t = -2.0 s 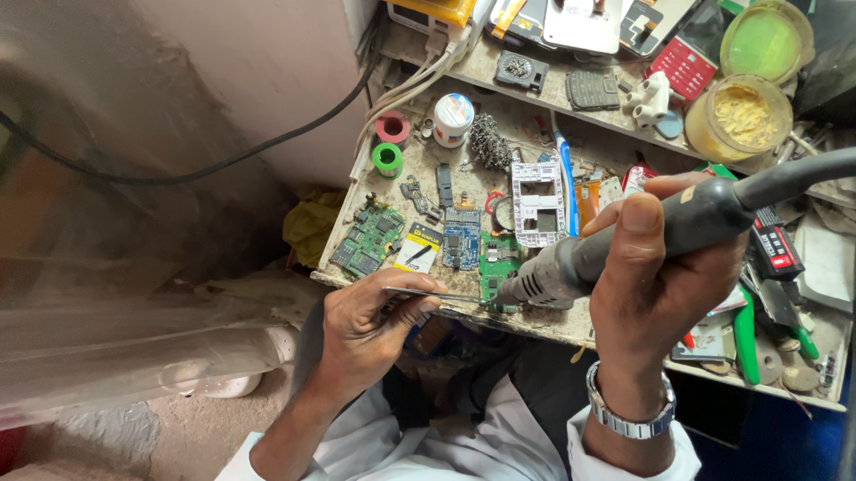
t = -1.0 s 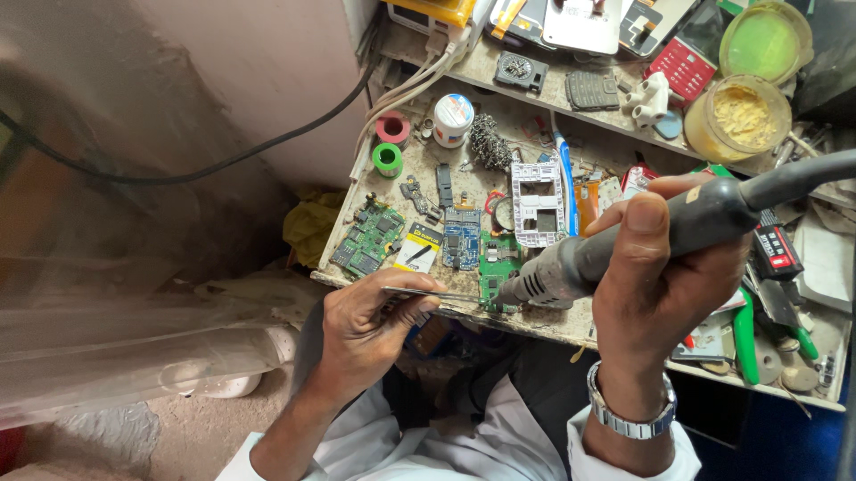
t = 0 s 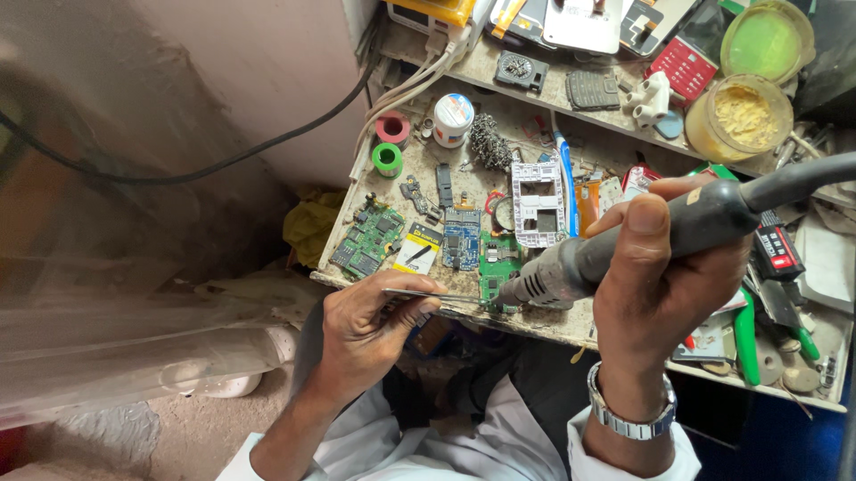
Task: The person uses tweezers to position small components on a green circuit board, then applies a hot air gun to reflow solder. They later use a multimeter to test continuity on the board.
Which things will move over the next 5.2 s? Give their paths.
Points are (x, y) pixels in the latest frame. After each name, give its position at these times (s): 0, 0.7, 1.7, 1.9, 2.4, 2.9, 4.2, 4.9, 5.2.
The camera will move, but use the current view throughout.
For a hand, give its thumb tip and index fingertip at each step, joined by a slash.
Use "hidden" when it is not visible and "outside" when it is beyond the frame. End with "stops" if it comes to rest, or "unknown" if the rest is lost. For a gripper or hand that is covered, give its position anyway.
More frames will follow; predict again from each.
grey hot air gun: (615, 254) (704, 268) (778, 136) (778, 136) (748, 162) (738, 167) (728, 171) stops
metal tweezers: (433, 295) (433, 294) (414, 273) (419, 277) (428, 287) stops
left hand: (434, 303)/(431, 289) (433, 303)/(429, 286) (410, 282)/(406, 265) (419, 287)/(417, 272) (427, 294)/(425, 281) stops
right hand: (640, 210)/(648, 208) (847, 264)/(799, 241) outside/(810, 159) outside/(807, 166) outside/(807, 165) outside/(810, 173) outside/(806, 187) outside/(798, 194) outside/(810, 177)

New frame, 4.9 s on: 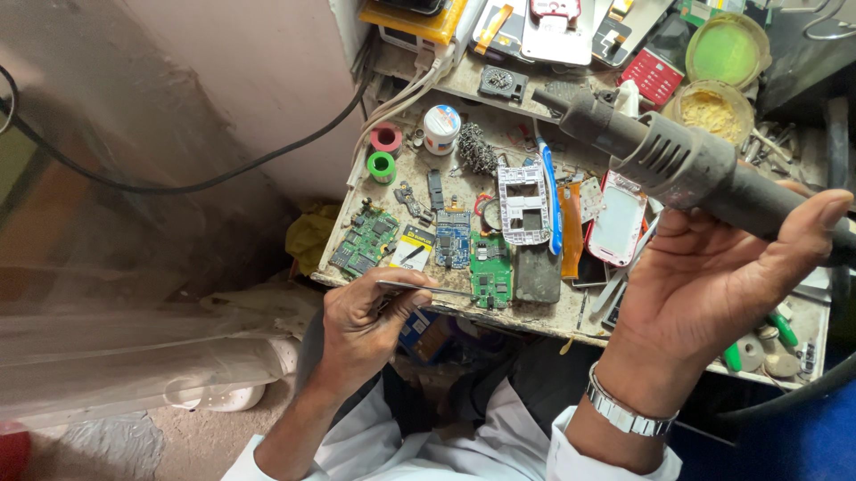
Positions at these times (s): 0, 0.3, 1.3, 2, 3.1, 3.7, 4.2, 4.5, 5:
grey hot air gun: (695, 171) (700, 170) (700, 170) (701, 171) (702, 173) (700, 173) (692, 262) (650, 262) (605, 251)
right hand: (823, 227)/(762, 191) (824, 229)/(773, 176) (827, 226)/(776, 180) (830, 226)/(773, 186) (829, 227)/(774, 184) (828, 227)/(774, 185) (825, 229)/(770, 244) (704, 217)/(709, 222) (629, 200)/(641, 214)

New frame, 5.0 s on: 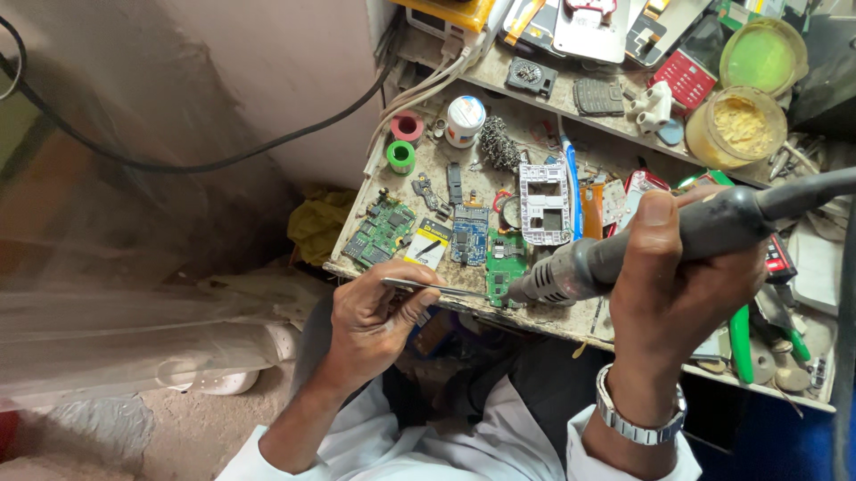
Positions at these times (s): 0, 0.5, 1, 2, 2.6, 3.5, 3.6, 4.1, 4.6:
grey hot air gun: (626, 254) (619, 257) (619, 257) (619, 258) (619, 258) (659, 253) (678, 246) (659, 199) (653, 198)
right hand: (656, 203)/(665, 218) (644, 208)/(651, 226) (645, 208)/(650, 224) (644, 208)/(651, 226) (645, 207)/(650, 226) (741, 201)/(744, 203) (794, 208)/(762, 212) (796, 211)/(730, 211) (776, 222)/(716, 208)

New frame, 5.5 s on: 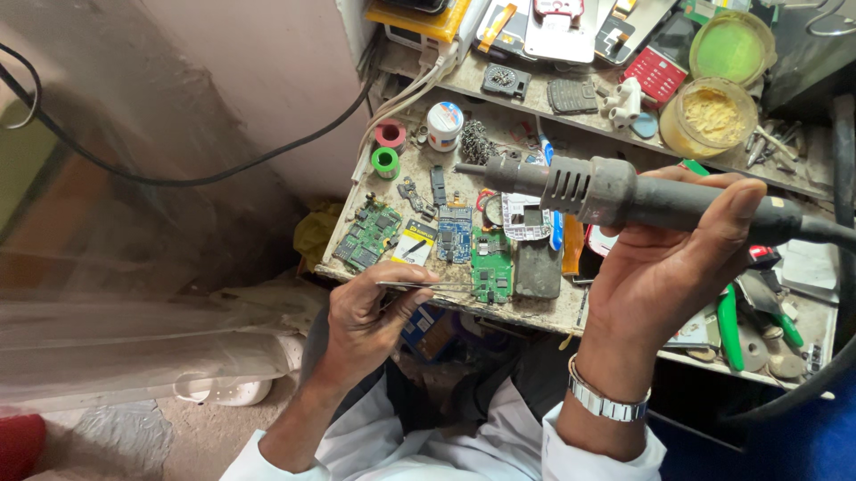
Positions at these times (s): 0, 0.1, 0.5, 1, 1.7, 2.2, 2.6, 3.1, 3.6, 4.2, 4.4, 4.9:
grey hot air gun: (633, 195) (634, 195) (637, 194) (623, 178) (607, 129) outside outside (842, 40) stops
metal tweezers: (425, 285) (425, 285) (424, 283) (422, 285) (434, 301) (429, 292) (430, 279) (420, 280) (418, 279) (425, 335) (477, 394) (604, 359)
left hand: (428, 295)/(422, 278) (427, 295)/(424, 278) (427, 293)/(422, 276) (425, 296)/(417, 278) (443, 307)/(431, 293) (437, 301)/(427, 282) (430, 290)/(428, 275) (421, 289)/(420, 274) (418, 284)/(418, 270) (424, 339)/(414, 322) (474, 399)/(478, 371) (435, 279)/(466, 258)
right hand: (759, 206)/(699, 205) (761, 207)/(701, 206) (765, 205)/(703, 202) (794, 212)/(733, 193) (832, 211)/(762, 180) outside outside outside outside (787, 229)/(806, 210) (499, 419)/(506, 373) (568, 342)/(572, 319)

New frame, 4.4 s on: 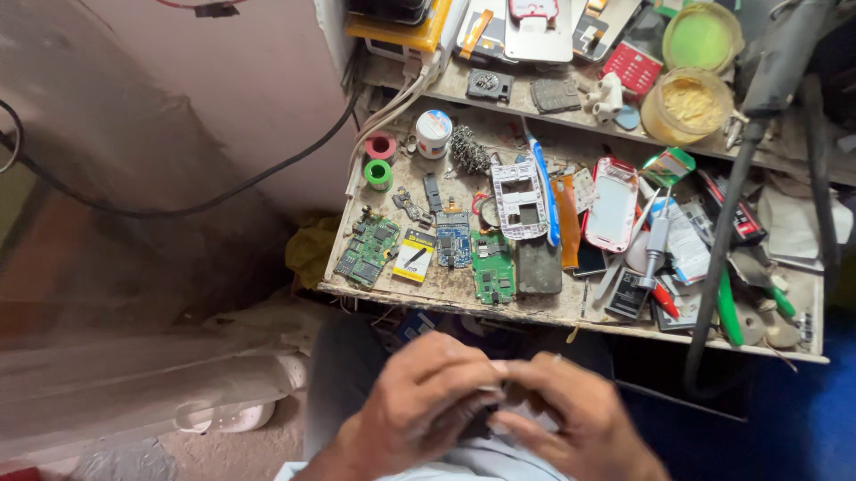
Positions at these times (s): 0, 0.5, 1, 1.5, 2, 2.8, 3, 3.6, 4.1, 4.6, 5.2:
metal tweezers: (492, 390) (611, 344) (560, 290) (557, 308) (526, 335) (539, 355) (529, 354) (526, 349) (529, 349) (484, 398) (413, 299)
left hand: (491, 396)/(494, 368) (440, 281)/(469, 258) (468, 278)/(478, 267) (451, 284)/(463, 267) (433, 449)/(430, 411) (455, 331)/(458, 305) (464, 326)/(463, 302) (463, 324)/(463, 302) (463, 324)/(462, 302) (466, 369)/(475, 338) (440, 306)/(436, 289)
right hand: (514, 412)/(517, 367) (574, 330)/(576, 308) (515, 292)/(549, 265) (519, 303)/(542, 285) (507, 321)/(516, 312) (513, 337)/(532, 330) (506, 332)/(523, 333) (500, 328)/(515, 329) (502, 329)/(519, 329) (457, 377)/(482, 363) (489, 345)/(504, 331)

